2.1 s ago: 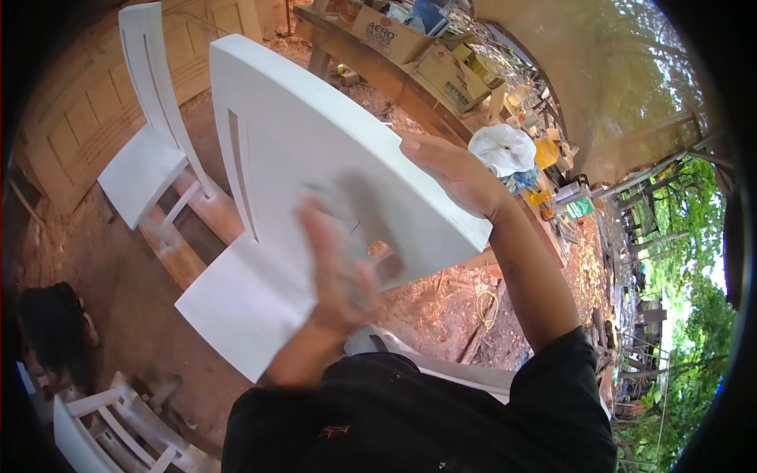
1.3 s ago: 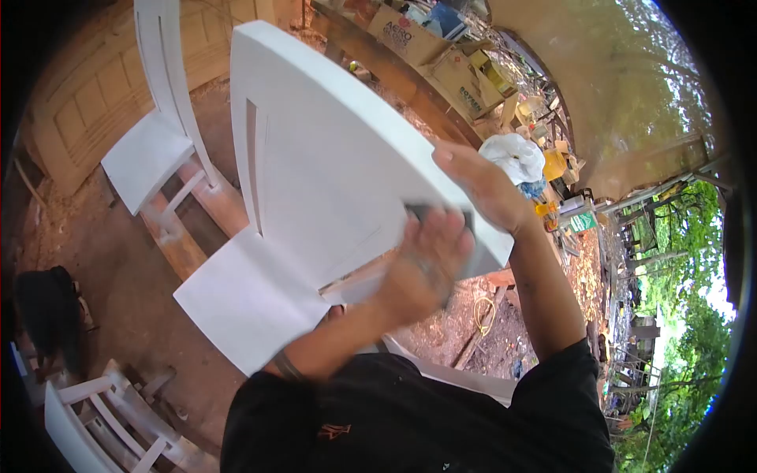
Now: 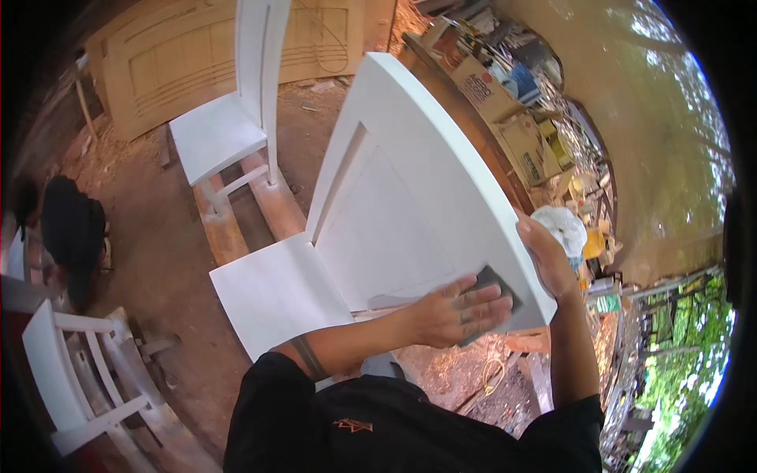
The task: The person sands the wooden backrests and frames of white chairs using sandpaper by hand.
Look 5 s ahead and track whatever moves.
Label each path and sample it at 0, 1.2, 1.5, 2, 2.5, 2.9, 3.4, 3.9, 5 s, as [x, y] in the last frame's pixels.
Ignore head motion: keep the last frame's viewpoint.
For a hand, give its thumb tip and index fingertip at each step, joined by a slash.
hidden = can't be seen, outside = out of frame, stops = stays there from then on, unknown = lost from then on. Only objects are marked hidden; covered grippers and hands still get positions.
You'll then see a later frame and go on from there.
dark gray sandpaper: [490, 300] [408, 149] [467, 250] [409, 131] [338, 344] [298, 375] [234, 348] [238, 341] [266, 351]
left hand: [458, 250]/[478, 232] [421, 163]/[408, 117] [472, 262]/[467, 220] [426, 134]/[398, 98] [341, 360]/[334, 328] [305, 381]/[287, 360] [235, 359]/[239, 344] [236, 348]/[244, 336] [271, 354]/[263, 340]
right hand: [522, 222]/[498, 209] [522, 219]/[499, 205] [522, 220]/[505, 207] [521, 220]/[500, 206] [472, 263]/[450, 215] [355, 124]/[336, 89] [461, 311]/[445, 265] [490, 369]/[493, 321] [464, 224]/[430, 190]

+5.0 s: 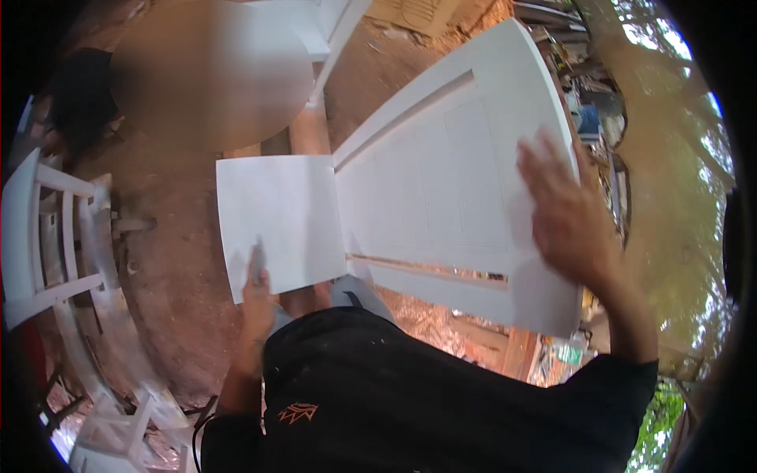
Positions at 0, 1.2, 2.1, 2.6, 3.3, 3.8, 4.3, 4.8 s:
dark gray sandpaper: [258, 263] [470, 323] [534, 339] [529, 333] [490, 328] [479, 321] [462, 311] [395, 289]
left hand: [264, 268]/[258, 249] [457, 334]/[466, 301] [529, 351]/[545, 334] [508, 349]/[529, 326] [480, 343]/[499, 314] [486, 332]/[475, 300] [457, 326]/[447, 291] [409, 305]/[393, 275]
right hand: [549, 211]/[531, 164] [601, 259]/[591, 210] [572, 283]/[566, 245] [604, 308]/[584, 243] [585, 315]/[568, 246] [580, 299]/[570, 234] [584, 297]/[578, 236] [582, 295]/[585, 232]

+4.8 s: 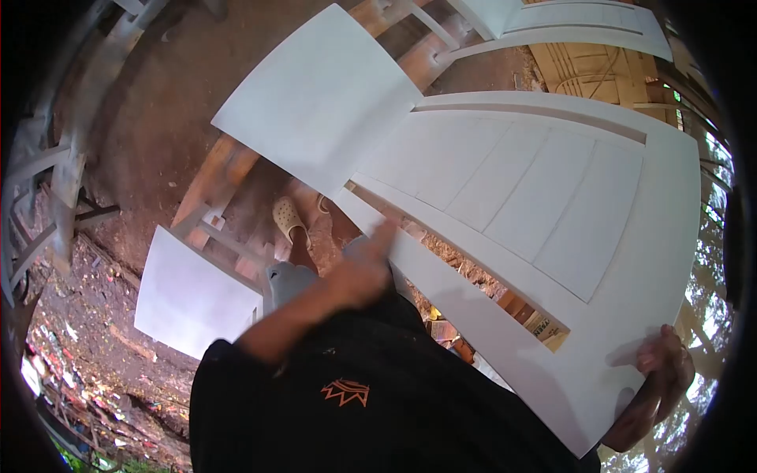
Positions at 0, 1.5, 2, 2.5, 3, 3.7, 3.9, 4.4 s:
dark gray sandpaper: [386, 246] [495, 362] [560, 408] [569, 450] [343, 201] [362, 215] [352, 206] [348, 201]
left hand: [384, 276]/[398, 230] [460, 387]/[526, 348] [524, 444]/[574, 417] [525, 469]/[591, 455] [343, 213]/[348, 193] [362, 216]/[364, 201] [354, 205]/[353, 198] [357, 207]/[358, 195]
right hand: [650, 406]/[685, 337] [662, 406]/[682, 339] [674, 418]/[709, 340] [676, 430]/[706, 347] [662, 380]/[684, 336] [665, 403]/[688, 339] [666, 405]/[689, 338] [667, 392]/[686, 325]

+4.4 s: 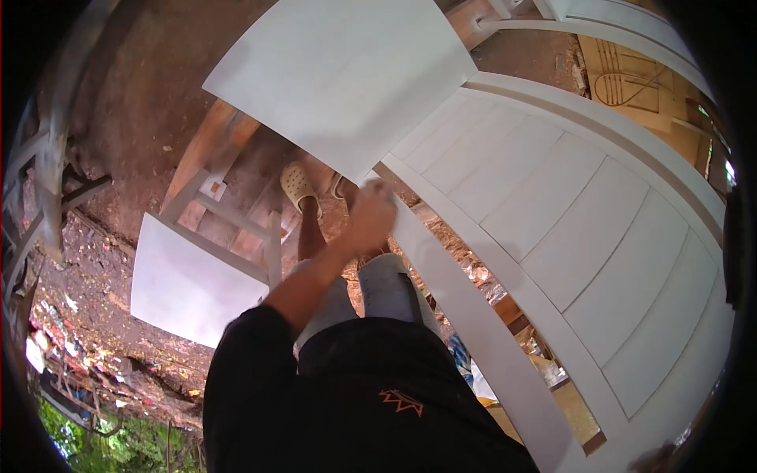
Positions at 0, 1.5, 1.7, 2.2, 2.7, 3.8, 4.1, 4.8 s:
dark gray sandpaper: [380, 199] [376, 195] [381, 210] [512, 437] [383, 220] [476, 382] outside [378, 204]
left hand: [391, 209]/[392, 191] [382, 215]/[378, 201] [390, 223]/[386, 195] [476, 448]/[539, 440] [376, 247]/[391, 201] [451, 397]/[515, 368] outside [374, 223]/[394, 182]

